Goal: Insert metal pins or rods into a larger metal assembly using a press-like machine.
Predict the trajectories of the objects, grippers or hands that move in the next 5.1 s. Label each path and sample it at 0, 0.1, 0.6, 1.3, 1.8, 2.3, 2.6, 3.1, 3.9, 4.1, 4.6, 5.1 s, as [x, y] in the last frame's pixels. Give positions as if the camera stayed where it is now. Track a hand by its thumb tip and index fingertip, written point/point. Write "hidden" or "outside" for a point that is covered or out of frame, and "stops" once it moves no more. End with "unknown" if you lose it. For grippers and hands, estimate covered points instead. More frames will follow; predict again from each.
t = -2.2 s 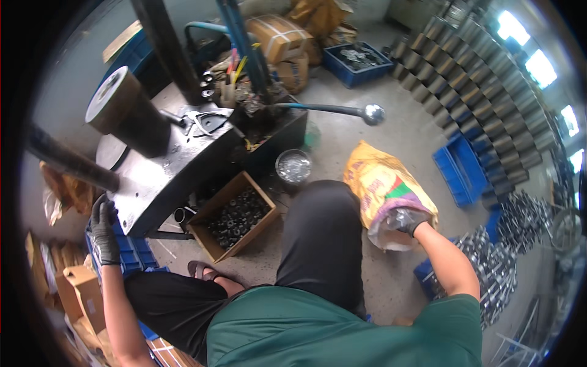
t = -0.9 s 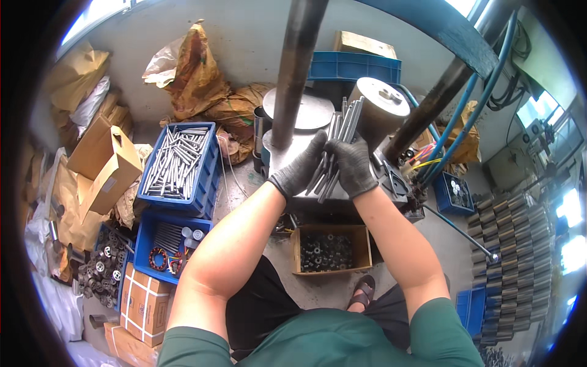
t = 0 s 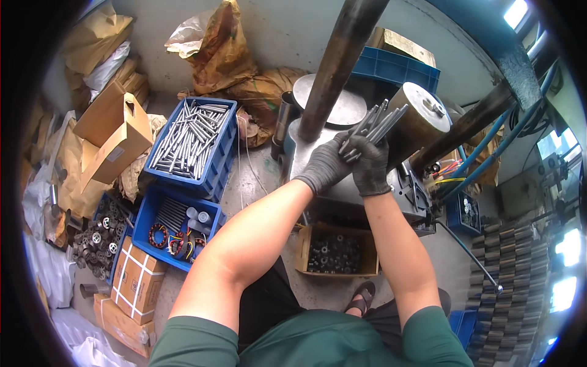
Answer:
bundle of steel rods: [371, 131] [380, 135] [385, 142] [372, 133] [388, 131] [361, 150] [356, 151] [357, 168] [357, 174] [352, 171] stops
left hand: [362, 160]/[359, 141] [362, 158]/[362, 142] [363, 167]/[355, 156] [365, 153]/[360, 135] [350, 150]/[349, 142] [350, 149]/[343, 135] [350, 149]/[344, 137] [356, 153]/[344, 143] [344, 151]/[340, 138] [341, 150]/[337, 139] [284, 132]/[282, 131] [263, 209]/[261, 202]
right hand: [355, 140]/[361, 127] [358, 144]/[364, 132] [370, 142]/[379, 133] [364, 120]/[367, 113] [404, 108]/[404, 107] [362, 153]/[370, 157] [355, 158]/[365, 167] [360, 155]/[359, 161] [367, 166]/[368, 157] [389, 174]/[392, 160] [430, 243]/[428, 233] [405, 288]/[400, 275]

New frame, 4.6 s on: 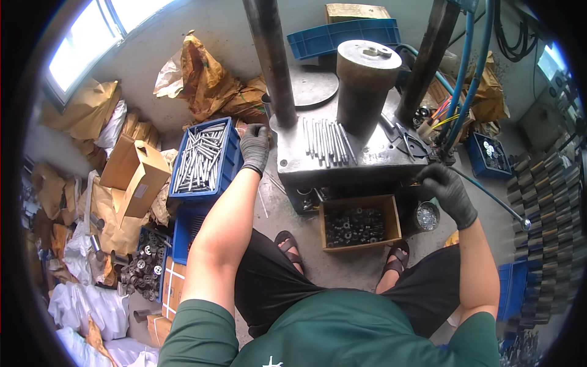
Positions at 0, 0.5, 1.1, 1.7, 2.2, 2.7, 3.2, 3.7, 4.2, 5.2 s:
steel rod: hidden hidden [269, 190] hidden hidden [282, 143] [291, 127] [349, 146] [367, 151] [349, 144]
metal snap-ring pliers: [407, 140] [407, 140] [407, 140] [407, 140] [407, 140] [407, 140] [407, 140] [403, 139] [413, 133] [445, 157]
left hand: [265, 130]/[263, 130] [279, 204]/[277, 199] [280, 199]/[280, 197] [269, 203]/[266, 198] [297, 207]/[297, 199] [284, 135]/[281, 135] [306, 133]/[305, 129] [350, 150]/[353, 142] [363, 150]/[361, 149] [365, 141]/[364, 137]
right hand: [425, 186]/[421, 177] [414, 242]/[405, 230] [405, 233]/[402, 223] [403, 236]/[401, 221] [391, 233]/[386, 216] [407, 231]/[407, 222] [440, 218]/[440, 206] [408, 150]/[416, 138] [409, 135]/[414, 130] [445, 151]/[437, 147]

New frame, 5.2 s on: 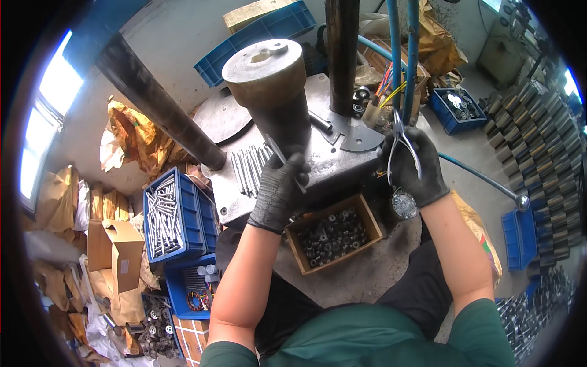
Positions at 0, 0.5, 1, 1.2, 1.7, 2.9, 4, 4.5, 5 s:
steel rod: [286, 164] [307, 197] [300, 196] [301, 197] [312, 194] [335, 206] [267, 173] [273, 177] [302, 182]
metal snap-ring pliers: [401, 143] [364, 196] [344, 208] [345, 208] [359, 196] [359, 219] [326, 189] [320, 188] [349, 173]
left hand: [299, 157]/[299, 151] [321, 197]/[321, 198] [313, 196]/[315, 197] [313, 196]/[313, 199] [316, 198]/[322, 190] [325, 210]/[337, 196] [271, 174]/[271, 155] [286, 184]/[280, 169] [313, 189]/[312, 183]
right hand: [401, 134]/[389, 133] [371, 227]/[365, 182] [364, 222]/[347, 197] [364, 220]/[346, 197] [369, 211]/[360, 189] [365, 229]/[353, 212] [341, 191]/[330, 179] [332, 185]/[327, 177] [339, 186]/[340, 179]

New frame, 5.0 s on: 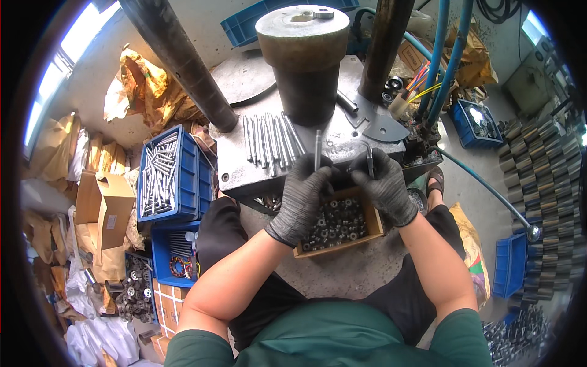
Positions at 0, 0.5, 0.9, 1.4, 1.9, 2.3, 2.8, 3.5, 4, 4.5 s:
steel rod: [317, 161] [341, 180] [316, 167] [314, 166] [332, 167] [342, 179] [353, 190] [349, 186] [263, 133] [232, 132]
metal snap-ring pliers: [370, 161] [365, 177] [364, 181] [359, 188] [382, 177] [381, 185] [373, 201] [369, 205] [390, 180] [376, 188]
left hand: [328, 170]/[328, 164] [350, 186]/[349, 187] [329, 172]/[332, 175] [326, 173]/[326, 175] [325, 170]/[332, 164] [336, 185]/[337, 173] [345, 189]/[351, 181] [340, 188]/[353, 179] [268, 146]/[266, 122] [234, 145]/[236, 134]
right hand: [355, 172]/[358, 166] [358, 189]/[361, 179] [377, 204]/[372, 167] [381, 199]/[367, 174] [383, 191]/[380, 169] [389, 199]/[382, 177] [382, 215]/[372, 196] [376, 223]/[366, 195] [384, 211]/[377, 188] [372, 212]/[363, 191]

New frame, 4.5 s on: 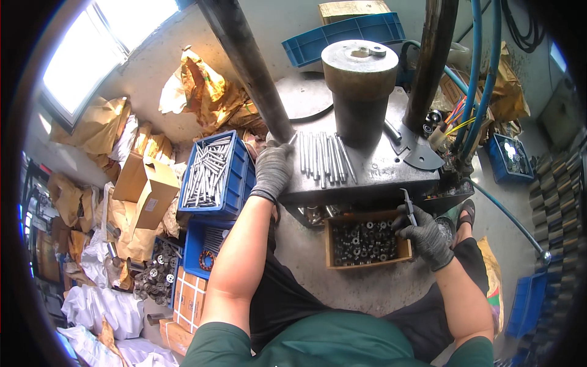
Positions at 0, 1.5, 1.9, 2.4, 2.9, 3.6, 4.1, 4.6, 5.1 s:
steel rod: hidden [354, 160] [383, 189] [371, 183] [358, 175] [360, 177] [363, 176] [377, 190] [386, 202]
metal snap-ring pliers: [410, 210] [410, 182] [422, 193] [410, 195] [395, 201] [395, 203] [398, 203] [423, 199] [418, 212]
left hand: [287, 157]/[290, 148] [361, 168]/[363, 156] [397, 200]/[397, 200] [384, 191]/[385, 196] [371, 183]/[370, 186] [374, 187]/[370, 190] [373, 186]/[372, 187] [375, 198]/[376, 187] [380, 203]/[384, 196]
right hand: [403, 232]/[398, 212] [400, 188]/[402, 182] [400, 206]/[405, 196] [398, 215]/[403, 189] [412, 217]/[402, 192] [413, 214]/[402, 194] [412, 217]/[403, 194] [423, 218]/[422, 194] [422, 230]/[418, 207]

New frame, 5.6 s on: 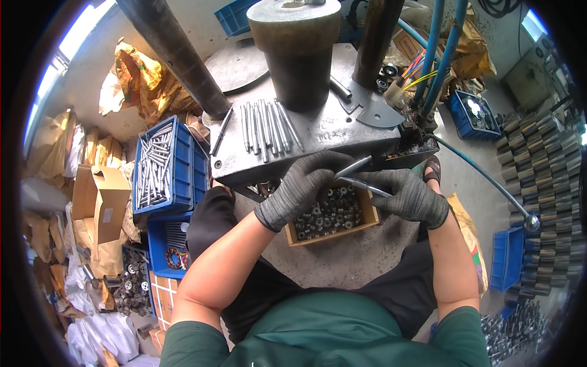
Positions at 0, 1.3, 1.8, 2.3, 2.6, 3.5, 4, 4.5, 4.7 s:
steel rod: [347, 171] [279, 121] [295, 138] [331, 151] [306, 143] [308, 143] [328, 155] [333, 168] [333, 170]
metal snap-ring pliers: [366, 186] [321, 154] [359, 138] [374, 142] [357, 157] [355, 164] [377, 160] [374, 173] [371, 176]
left hand: [334, 175]/[346, 161] [286, 142]/[281, 109] [301, 139]/[305, 127] [345, 158]/[346, 155] [324, 151]/[325, 150] [323, 151]/[322, 151] [325, 159]/[328, 145] [326, 170]/[333, 158] [326, 171]/[335, 159]
right hand: [376, 201]/[361, 177] [334, 153]/[329, 140] [348, 147]/[351, 144] [355, 161]/[355, 149] [359, 183]/[355, 150] [373, 177]/[360, 151] [381, 176]/[376, 152] [380, 186]/[373, 168] [379, 188]/[370, 170]

